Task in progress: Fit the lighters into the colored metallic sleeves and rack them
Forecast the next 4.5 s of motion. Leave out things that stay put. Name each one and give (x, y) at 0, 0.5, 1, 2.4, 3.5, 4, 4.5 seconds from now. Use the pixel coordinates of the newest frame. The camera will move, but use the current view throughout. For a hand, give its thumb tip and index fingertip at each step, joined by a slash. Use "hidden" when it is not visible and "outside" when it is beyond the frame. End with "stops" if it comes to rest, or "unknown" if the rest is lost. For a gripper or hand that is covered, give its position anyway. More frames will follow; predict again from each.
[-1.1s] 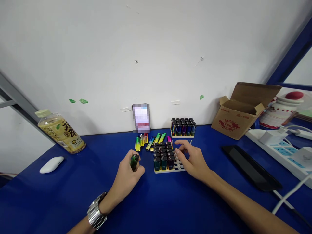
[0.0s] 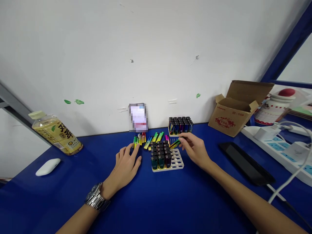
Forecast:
green and gold metallic lighter: (136, 142) (136, 152) (133, 152) (132, 159) (152, 182) (179, 140) (175, 149)
blue and gold metallic lighter: (134, 142) (134, 142) (134, 142) (134, 142) (134, 142) (134, 142) (130, 149)
left hand: (140, 155)/(140, 145) (134, 156)/(136, 151) (137, 155)/(134, 152) (139, 155)/(132, 166) (153, 179)/(149, 168) (134, 150)/(133, 140) (127, 157)/(130, 152)
right hand: (181, 139)/(178, 138) (174, 145)/(169, 138) (171, 149)/(167, 139) (171, 151)/(168, 150) (160, 188)/(159, 173) (184, 144)/(181, 141) (178, 150)/(177, 149)

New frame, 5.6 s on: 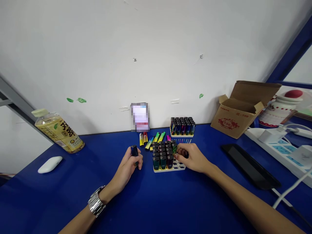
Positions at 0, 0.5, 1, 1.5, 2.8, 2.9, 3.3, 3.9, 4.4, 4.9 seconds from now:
white perforated lighter rack: (168, 161) (168, 161) (168, 161) (168, 161) (168, 161) (168, 161) (168, 161) (160, 164) (147, 165) (147, 164)
blue and gold metallic lighter: (135, 153) (133, 157) (134, 157) (134, 157) (187, 141) (182, 151) (176, 153) hidden hidden hidden
magenta and gold metallic lighter: (169, 138) (169, 138) (169, 138) (169, 138) (169, 138) (169, 138) (169, 138) (169, 138) (169, 142) (174, 142)
left hand: (141, 153)/(139, 153) (137, 157)/(133, 167) (137, 158)/(133, 167) (137, 158)/(134, 166) (151, 170)/(145, 153) (154, 169)/(147, 148) (157, 169)/(151, 144) (151, 176)/(148, 157) (136, 174)/(136, 158) (137, 176)/(136, 158)
right hand: (175, 155)/(179, 158) (174, 155)/(179, 158) (174, 155)/(180, 159) (174, 155)/(180, 159) (190, 141)/(190, 142) (183, 147)/(183, 148) (175, 154)/(179, 152) (175, 144)/(177, 147) (171, 145)/(172, 143) (173, 135)/(173, 142)

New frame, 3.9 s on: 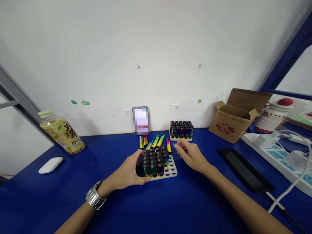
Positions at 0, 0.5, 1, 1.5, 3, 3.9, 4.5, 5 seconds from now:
white perforated lighter rack: (159, 166) (147, 167) stops
magenta and gold metallic lighter: (168, 144) (168, 145) (174, 145) (178, 145) (156, 162) (154, 163) stops
red and gold metallic lighter: hidden (161, 152) (161, 152) (161, 152) (161, 152) (163, 146) (173, 144) (177, 148)
left hand: (151, 178)/(147, 160) (136, 176)/(136, 160) (137, 177)/(136, 160) (138, 177)/(137, 158) stops
right hand: (174, 147)/(176, 150) (170, 148)/(171, 146) (172, 138)/(172, 145) (177, 137)/(179, 149) (158, 160)/(156, 168) (165, 147)/(167, 145) (177, 134)/(172, 145) (175, 139)/(177, 154)

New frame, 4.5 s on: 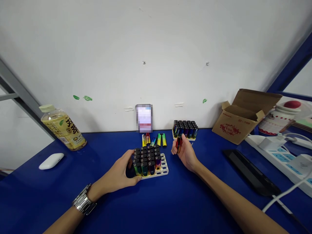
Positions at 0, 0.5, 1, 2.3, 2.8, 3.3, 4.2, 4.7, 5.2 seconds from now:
red and gold metallic lighter: (178, 143) (182, 148) (181, 149) (161, 162) (159, 167) stops
green and yellow metallic lighter: (164, 140) (164, 140) (164, 140) (164, 140) (164, 140) (174, 147) (181, 147) (179, 147) (179, 147)
right hand: (182, 133)/(176, 144) (179, 139)/(182, 154) (179, 140)/(181, 154) (161, 163)/(160, 171) (167, 148)/(163, 148) (172, 149)/(174, 144) (181, 135)/(182, 154) (178, 138)/(181, 154) (177, 138)/(179, 154)

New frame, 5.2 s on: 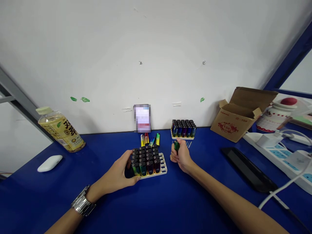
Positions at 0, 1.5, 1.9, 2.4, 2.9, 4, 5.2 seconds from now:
green and yellow metallic lighter: (177, 146) (160, 150) (160, 150) (160, 150) (160, 150) (160, 150) hidden
green and yellow metallic lighter: (158, 139) (164, 143) (169, 145) (176, 141) (177, 144) (168, 157) (161, 153)
left hand: (141, 174)/(141, 154) (139, 174)/(140, 155) (139, 174)/(140, 155) (139, 174)/(140, 154) (139, 174)/(140, 154) (139, 175)/(140, 154) (152, 138)/(150, 136)
right hand: (176, 137)/(178, 153) (164, 140)/(166, 147) (171, 148)/(170, 147) (176, 135)/(175, 145) (175, 140)/(178, 148) (165, 152)/(166, 158) (170, 140)/(169, 153)

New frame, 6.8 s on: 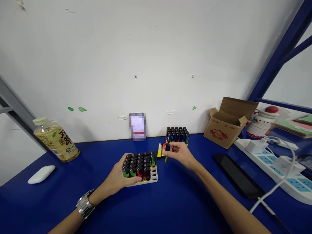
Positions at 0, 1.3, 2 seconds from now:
white perforated lighter rack: (141, 170) (143, 152) (143, 152)
blue and gold metallic lighter: (167, 153) (159, 153) (159, 146)
left hand: (142, 176)/(136, 157) (145, 156)/(139, 143) (145, 156)/(139, 143)
right hand: (162, 152)/(166, 153) (159, 143)/(158, 156) (160, 137)/(156, 145)

